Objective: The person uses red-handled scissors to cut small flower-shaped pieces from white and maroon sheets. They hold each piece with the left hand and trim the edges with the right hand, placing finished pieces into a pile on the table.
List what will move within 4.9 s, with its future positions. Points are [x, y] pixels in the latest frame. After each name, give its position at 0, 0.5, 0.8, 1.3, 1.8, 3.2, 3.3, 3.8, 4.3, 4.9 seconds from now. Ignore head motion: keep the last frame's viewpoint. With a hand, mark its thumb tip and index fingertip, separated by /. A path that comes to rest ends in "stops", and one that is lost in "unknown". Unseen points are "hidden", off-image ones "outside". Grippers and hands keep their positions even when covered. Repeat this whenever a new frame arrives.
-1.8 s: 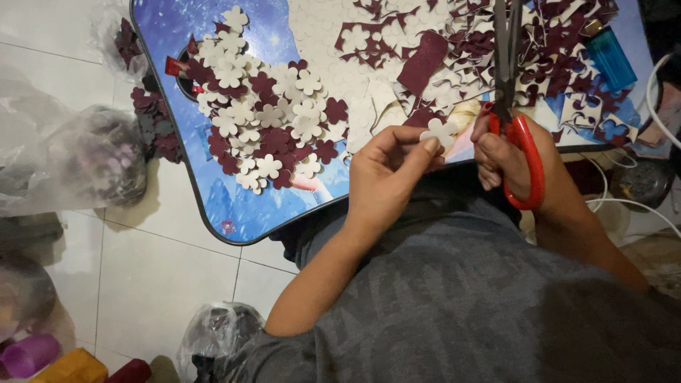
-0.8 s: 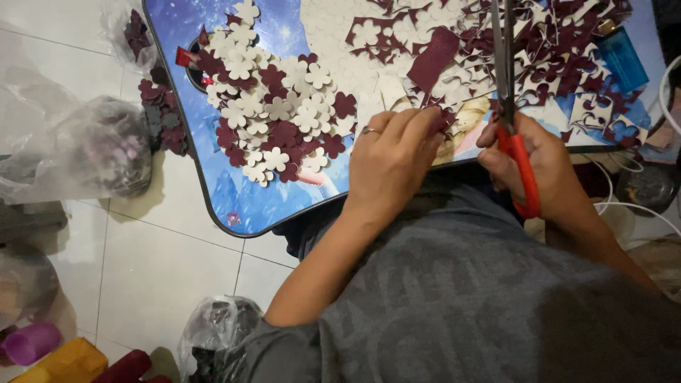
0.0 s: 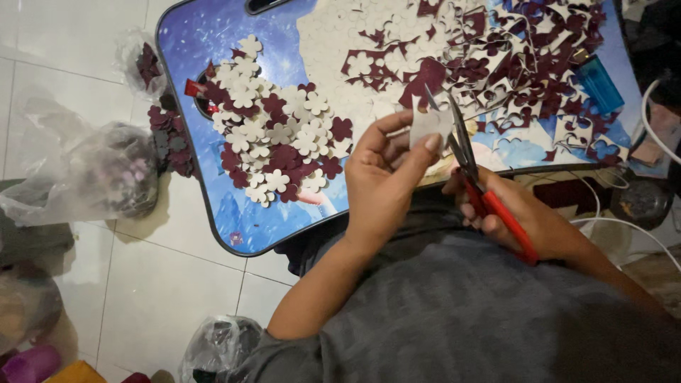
red-handled scissors: [471, 176] [470, 170] [467, 167] [466, 171] [463, 173] [462, 179] [461, 180] [458, 185] [459, 188] [460, 178]
small white and maroon sheet piece: [430, 127] [437, 136] [436, 134] [431, 136] [428, 134] [427, 146] [426, 147] [422, 148] [414, 147] [437, 147]
left hand: [426, 143]/[419, 117] [434, 152]/[428, 132] [437, 151]/[428, 131] [430, 154]/[421, 130] [427, 150]/[418, 119] [430, 156]/[395, 100] [427, 155]/[388, 96] [414, 155]/[366, 92] [406, 151]/[364, 95] [438, 159]/[431, 145]
right hand: [484, 219]/[450, 188] [485, 220]/[447, 187] [475, 219]/[446, 181] [479, 222]/[455, 196] [480, 223]/[452, 200] [488, 227]/[449, 202] [487, 230]/[452, 203] [490, 237]/[464, 216] [483, 241]/[468, 219] [498, 219]/[442, 201]

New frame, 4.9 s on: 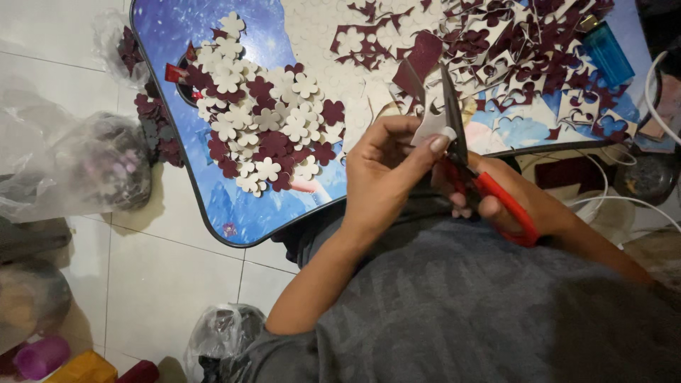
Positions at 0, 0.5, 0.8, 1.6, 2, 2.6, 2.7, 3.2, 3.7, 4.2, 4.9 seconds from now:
small white and maroon sheet piece: [434, 129] [436, 128] [431, 128] [433, 136] [426, 140] [413, 136] [413, 135] [426, 145] [413, 137] [418, 134] [407, 131]
left hand: [436, 141]/[428, 126] [439, 141]/[431, 146] [427, 134]/[426, 126] [429, 146]/[419, 122] [418, 145]/[413, 123] [413, 137]/[397, 104] [421, 142]/[395, 99] [432, 152]/[402, 102] [415, 144]/[385, 96] [422, 142]/[384, 91] [409, 143]/[360, 84]
right hand: [498, 204]/[441, 185] [484, 204]/[439, 180] [480, 205]/[444, 184] [491, 208]/[450, 189] [489, 211]/[449, 190] [490, 213]/[463, 199] [485, 216]/[461, 201] [490, 215]/[434, 158] [486, 215]/[455, 192] [478, 211]/[443, 179] [485, 218]/[458, 198]

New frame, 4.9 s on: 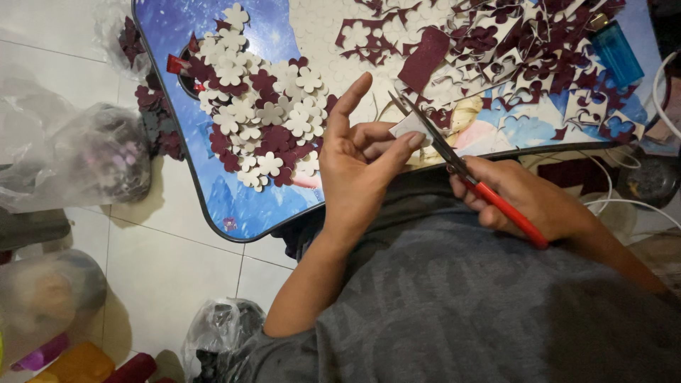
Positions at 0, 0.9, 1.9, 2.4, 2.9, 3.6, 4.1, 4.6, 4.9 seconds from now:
small white and maroon sheet piece: [411, 129] [411, 128] [443, 128] [444, 130] [442, 140] [424, 135] [410, 130] [421, 132] [421, 135]
left hand: [412, 140]/[365, 79] [402, 139]/[364, 86] [444, 144]/[436, 148] [437, 134]/[431, 115] [437, 145]/[432, 122] [414, 136]/[405, 111] [397, 120]/[398, 105] [428, 145]/[403, 97] [428, 149]/[406, 101]
right hand: [487, 218]/[460, 197] [481, 221]/[458, 198] [491, 208]/[449, 189] [486, 205]/[444, 178] [500, 209]/[453, 185] [490, 209]/[458, 192] [471, 206]/[460, 191] [482, 213]/[439, 177] [484, 213]/[439, 178]

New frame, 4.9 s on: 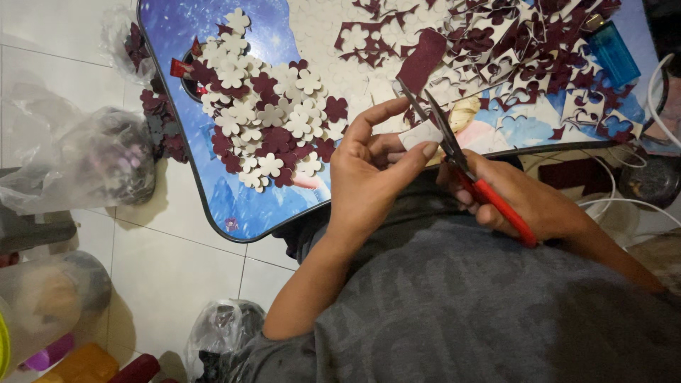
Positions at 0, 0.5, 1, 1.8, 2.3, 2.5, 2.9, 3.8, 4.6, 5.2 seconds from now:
small white and maroon sheet piece: [420, 135] [413, 132] [417, 136] [414, 135] [408, 128] [412, 126] [424, 138] [421, 133] [441, 137] [438, 135]
left hand: [427, 149]/[405, 102] [421, 144]/[405, 120] [421, 146]/[400, 104] [417, 147]/[388, 95] [408, 135]/[367, 85] [411, 140]/[366, 87] [420, 151]/[383, 88] [407, 144]/[366, 84] [439, 150]/[427, 131] [432, 139]/[427, 120]
right hand: [483, 212]/[439, 178] [471, 216]/[459, 189] [473, 214]/[447, 181] [476, 215]/[454, 189] [477, 217]/[459, 194] [477, 219]/[457, 190] [489, 220]/[445, 175] [484, 226]/[468, 201] [500, 210]/[433, 167] [482, 208]/[452, 183]

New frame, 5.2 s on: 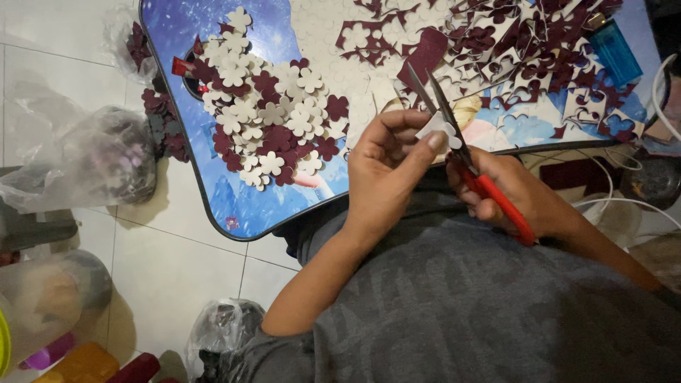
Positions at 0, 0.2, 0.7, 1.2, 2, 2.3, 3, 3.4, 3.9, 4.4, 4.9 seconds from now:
small white and maroon sheet piece: [439, 134] [446, 140] [441, 146] [433, 148] [416, 144] [413, 142] [428, 144] [429, 145] [422, 138] [419, 128] [426, 138]
left hand: [433, 138]/[428, 119] [438, 144]/[433, 124] [434, 149]/[427, 128] [423, 150]/[415, 123] [407, 143]/[393, 114] [401, 135]/[384, 105] [430, 150]/[404, 103] [430, 152]/[404, 101] [422, 146]/[388, 92] [418, 141]/[375, 90] [425, 150]/[390, 91]
right hand: [483, 207]/[453, 183] [492, 211]/[440, 155] [496, 212]/[436, 146] [493, 213]/[452, 186] [497, 220]/[480, 202] [490, 220]/[481, 202] [490, 215]/[448, 178] [493, 219]/[451, 172] [489, 219]/[467, 195] [485, 217]/[465, 192] [493, 218]/[458, 190]

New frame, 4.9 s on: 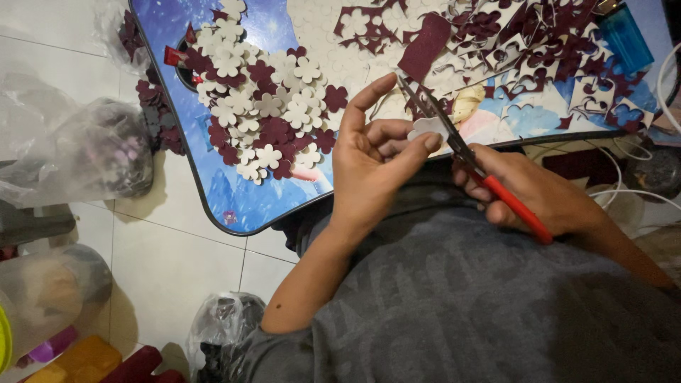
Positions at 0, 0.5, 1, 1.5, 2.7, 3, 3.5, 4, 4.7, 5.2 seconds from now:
red-handled scissors: [466, 157] [465, 161] [464, 163] [466, 154] [471, 151] [470, 152] [469, 154] [469, 158] [525, 100] [494, 101]
small white and maroon sheet piece: [428, 130] [419, 130] [416, 125] [443, 128] [451, 137] [447, 136] [433, 134] [424, 132] [454, 151] [411, 109]
left hand: [427, 142]/[390, 80] [416, 138]/[372, 75] [408, 130]/[369, 73] [441, 143]/[418, 94] [444, 136]/[426, 100] [439, 136]/[419, 94] [424, 136]/[403, 91] [414, 129]/[394, 93] [449, 147]/[442, 108] [405, 117]/[404, 102]
right hand: [496, 211]/[459, 182] [491, 218]/[476, 192] [490, 223]/[478, 195] [502, 201]/[433, 141] [503, 202]/[437, 140] [499, 200]/[451, 169] [501, 207]/[467, 187] [498, 212]/[484, 196] [462, 159]/[468, 142] [487, 143]/[460, 132]

